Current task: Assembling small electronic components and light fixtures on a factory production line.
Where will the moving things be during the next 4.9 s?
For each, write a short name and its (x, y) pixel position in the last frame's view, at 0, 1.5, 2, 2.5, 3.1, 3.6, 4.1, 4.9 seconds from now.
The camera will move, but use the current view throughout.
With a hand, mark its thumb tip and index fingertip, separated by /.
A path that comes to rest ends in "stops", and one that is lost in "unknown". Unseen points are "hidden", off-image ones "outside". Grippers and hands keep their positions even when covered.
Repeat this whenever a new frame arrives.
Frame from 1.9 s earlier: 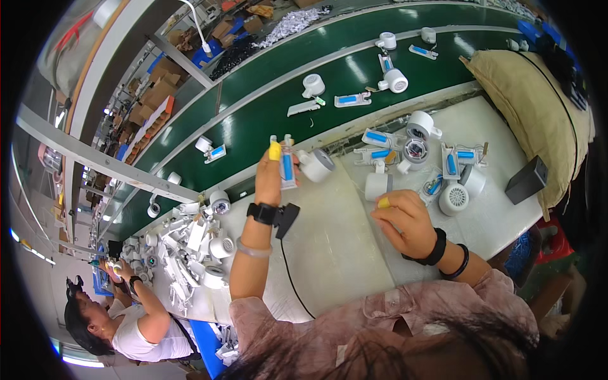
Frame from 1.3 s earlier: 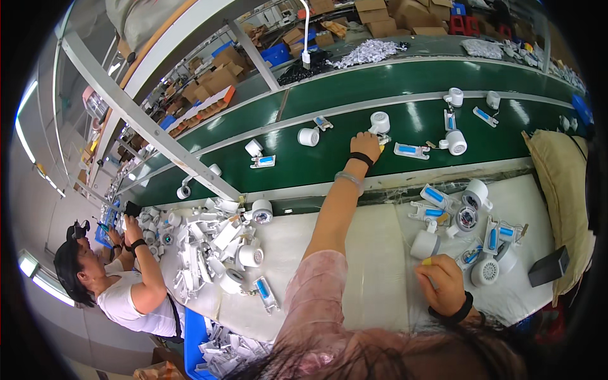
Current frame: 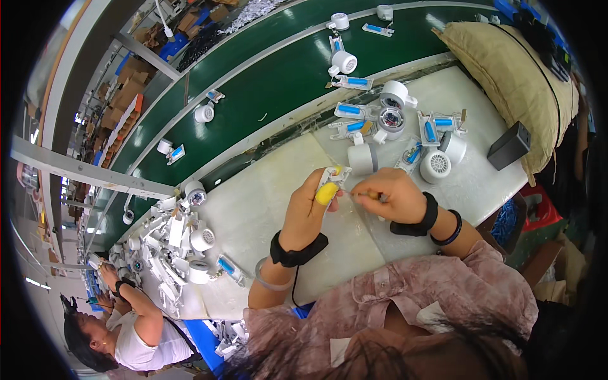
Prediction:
white mini fan with wired battery handle: (334, 182) (350, 185) (348, 183) (355, 186) (358, 183) (353, 180) stops
left hand: (333, 188)/(339, 179) (349, 199)/(354, 179) (347, 192)/(351, 176) (348, 191)/(354, 184) (353, 194)/(355, 180) (359, 201)/(349, 173) (357, 200)/(351, 174) (356, 197)/(356, 178)
right hand: (362, 204)/(358, 197) (364, 191)/(362, 183) (362, 191)/(359, 183) (360, 194)/(356, 185) (363, 196)/(359, 188) (367, 196)/(363, 190) stops

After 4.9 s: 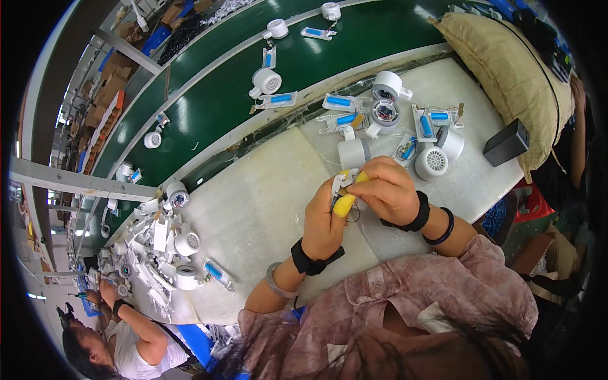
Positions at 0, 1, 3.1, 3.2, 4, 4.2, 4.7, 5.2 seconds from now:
white mini fan with wired battery handle: (346, 187) (235, 149) (147, 166) stops
white mini fan with wired battery handle: (270, 89) (270, 89) (336, 218) (337, 218) (337, 190) (334, 188) (331, 177) (342, 180)
left hand: (347, 198)/(346, 177) (214, 139)/(230, 141) (334, 240)/(347, 218) (335, 237)/(347, 211) (311, 200)/(307, 177) (331, 197)/(321, 165) (324, 174)/(331, 166) (345, 193)/(345, 173)
right hand: (359, 192)/(354, 188) (351, 200)/(350, 192) (342, 213)/(330, 200) (343, 211)/(334, 199) (350, 208)/(345, 198) (350, 200)/(346, 190) (359, 178)/(359, 173) (358, 186)/(358, 181)

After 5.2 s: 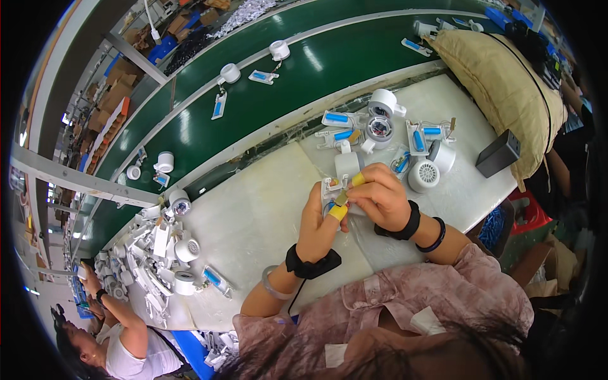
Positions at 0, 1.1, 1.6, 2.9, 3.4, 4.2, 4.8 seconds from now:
white mini fan with wired battery handle: (339, 193) (340, 193) (338, 190) (200, 131) stops
white mini fan with wired battery handle: (225, 86) (225, 86) (225, 86) (196, 101) (194, 106) (251, 185) (307, 241)
left hand: (341, 205)/(341, 186) (344, 205)/(341, 183) (338, 201)/(343, 191) (195, 107)/(187, 108) (205, 123)/(194, 125) (271, 177)/(276, 168) (323, 239)/(332, 221)
right hand: (354, 198)/(353, 192) (355, 199)/(353, 193) (353, 201)/(350, 194) (350, 213)/(345, 205) (350, 214)/(344, 205) (348, 208)/(339, 195) (353, 222)/(345, 214)

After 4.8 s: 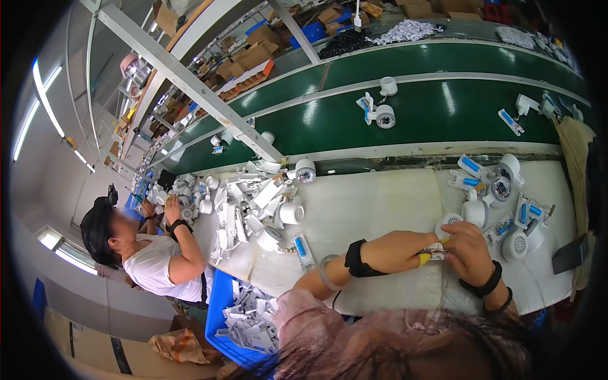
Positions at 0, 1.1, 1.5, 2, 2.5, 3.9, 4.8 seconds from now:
white mini fan with wired battery handle: (441, 242) (456, 224) (457, 221) (466, 221) stops
left hand: (420, 260)/(434, 248) (434, 232)/(440, 222) (435, 235)/(442, 226) (435, 243)/(446, 222) (437, 246)/(448, 227) (442, 244)/(446, 236) (441, 243)/(447, 235)
right hand: (448, 257)/(448, 247) (453, 244)/(459, 241) (451, 245)/(453, 237) stops

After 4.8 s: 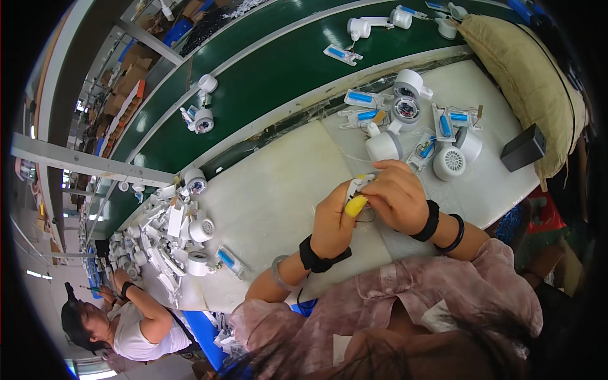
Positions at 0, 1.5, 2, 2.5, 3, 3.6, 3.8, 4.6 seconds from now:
white mini fan with wired battery handle: (364, 184) (219, 101) stops
white mini fan with wired battery handle: (203, 92) (206, 101) (359, 224) (375, 189) (363, 193) (359, 182) (363, 176) (364, 177)
left hand: (358, 198)/(362, 185) (205, 100)/(204, 93) (357, 200)/(356, 156) (361, 174)/(349, 140) (361, 194)/(363, 157) (350, 168)/(355, 158) (353, 171)/(360, 159) (361, 186)/(365, 165)
right hand: (367, 199)/(368, 193) (369, 196)/(367, 189) (359, 206)/(352, 176) (370, 188)/(372, 179) (374, 196)/(371, 184) (380, 174)/(383, 169) (375, 180)/(378, 172) (379, 184)/(379, 181)

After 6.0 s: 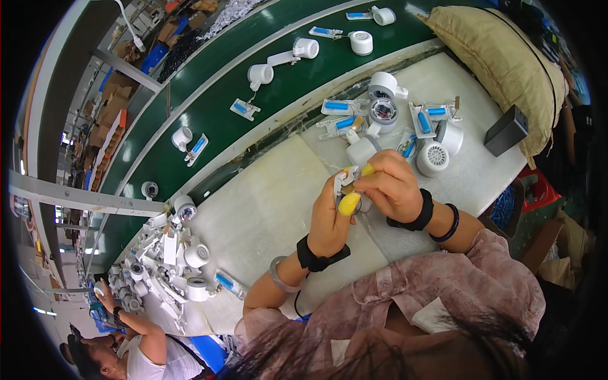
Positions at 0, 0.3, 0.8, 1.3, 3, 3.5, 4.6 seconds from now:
white mini fan with wired battery handle: (351, 186) (347, 186) (237, 141) (175, 144) stops
white mini fan with wired battery handle: (254, 91) (254, 91) (254, 91) (242, 98) hidden (346, 192) (352, 185)
left hand: (349, 194)/(348, 170) (342, 191)/(348, 172) (207, 133)/(218, 122) (228, 132)/(232, 110) (290, 172)/(285, 153) (321, 187)/(315, 160) (347, 197)/(348, 177)
right hand: (362, 190)/(361, 183) (360, 192)/(359, 185) (358, 199)/(353, 191) (349, 205)/(344, 197) (331, 208)/(328, 194) (358, 207)/(347, 203) (363, 191)/(361, 187)

